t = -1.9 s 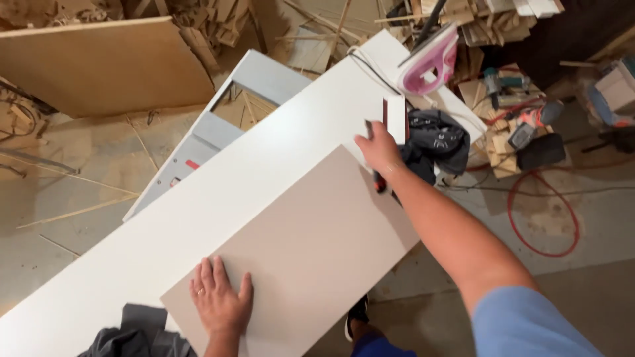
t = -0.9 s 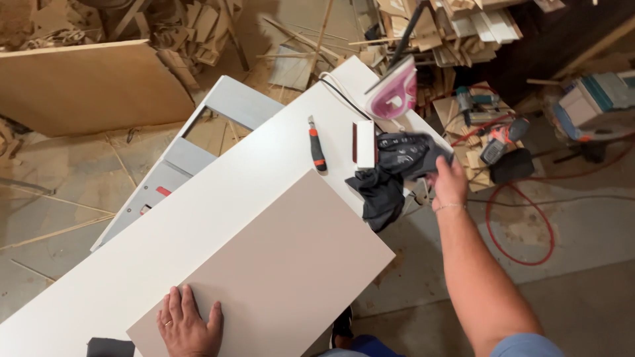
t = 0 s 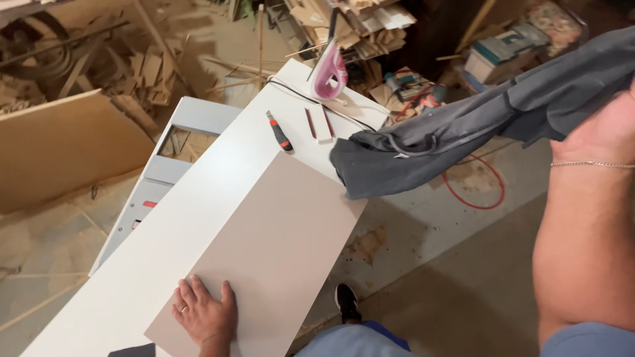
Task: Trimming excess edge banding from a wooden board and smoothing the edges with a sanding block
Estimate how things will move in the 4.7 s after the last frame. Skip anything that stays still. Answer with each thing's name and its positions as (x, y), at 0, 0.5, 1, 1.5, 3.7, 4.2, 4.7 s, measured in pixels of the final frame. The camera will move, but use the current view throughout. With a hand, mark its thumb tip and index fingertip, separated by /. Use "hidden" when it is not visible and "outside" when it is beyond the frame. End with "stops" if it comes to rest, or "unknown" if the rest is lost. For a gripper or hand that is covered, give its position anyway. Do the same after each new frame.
dark gray cloth: (491, 119) (590, 253) outside (413, 345) (372, 234) (347, 270) (362, 233)
left hand: (226, 285)/(192, 278) (225, 283)/(192, 275) (223, 285)/(189, 278) (224, 284)/(190, 277) (239, 295)/(208, 272) stops
right hand: outside/(597, 19) outside (477, 294)/(470, 297) (457, 309)/(435, 286) (383, 227)/(375, 230) (354, 258)/(353, 246) (371, 219)/(373, 214)

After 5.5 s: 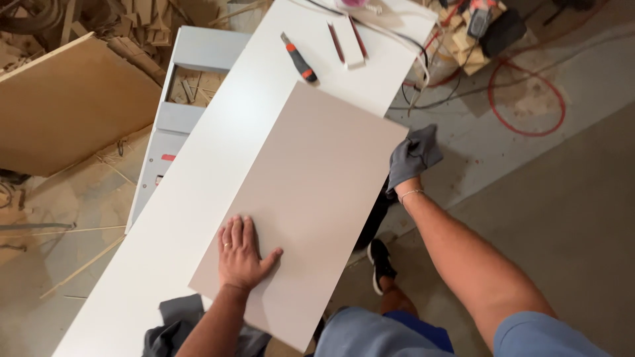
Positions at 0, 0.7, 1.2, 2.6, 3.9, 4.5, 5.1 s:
beige laminated board: (301, 213) (301, 213) (301, 213) (301, 213) (301, 213) (310, 201) (303, 209)
dark gray cloth: (407, 167) (351, 277) (335, 325) (421, 145) (351, 143) (285, 226) (336, 237)
left hand: (282, 250)/(247, 217) (280, 250)/(250, 217) (278, 246)/(250, 213) (273, 252)/(248, 221) (283, 318)/(259, 335) (293, 323)/(307, 334) (289, 324)/(310, 327)
right hand: (419, 147)/(415, 140) (353, 262)/(353, 253) (319, 329)/(320, 323) (423, 145)/(431, 138) (313, 154)/(301, 134) (236, 272)/(210, 249) (355, 281)/(321, 275)

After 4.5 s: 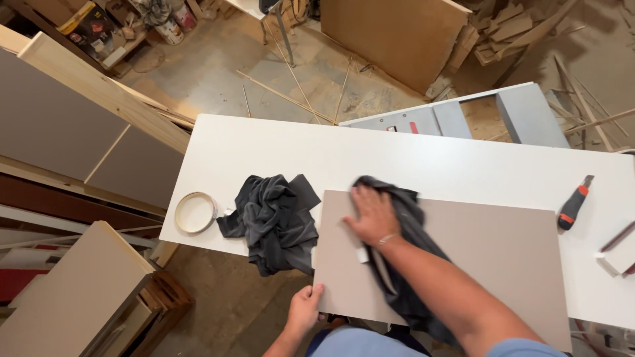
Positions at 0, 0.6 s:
beige laminated board: (442, 268) (429, 262)
dark gray cloth: (402, 248) (415, 303)
right hand: (345, 220)/(355, 190) (381, 335)/(374, 299)

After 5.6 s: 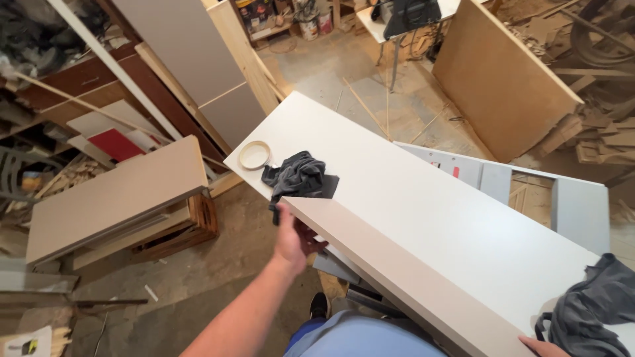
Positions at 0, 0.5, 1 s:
beige laminated board: (412, 281) (403, 285) (387, 254)
left hand: (280, 206)/(312, 211) (321, 239)/(310, 246) (281, 228)/(284, 226)

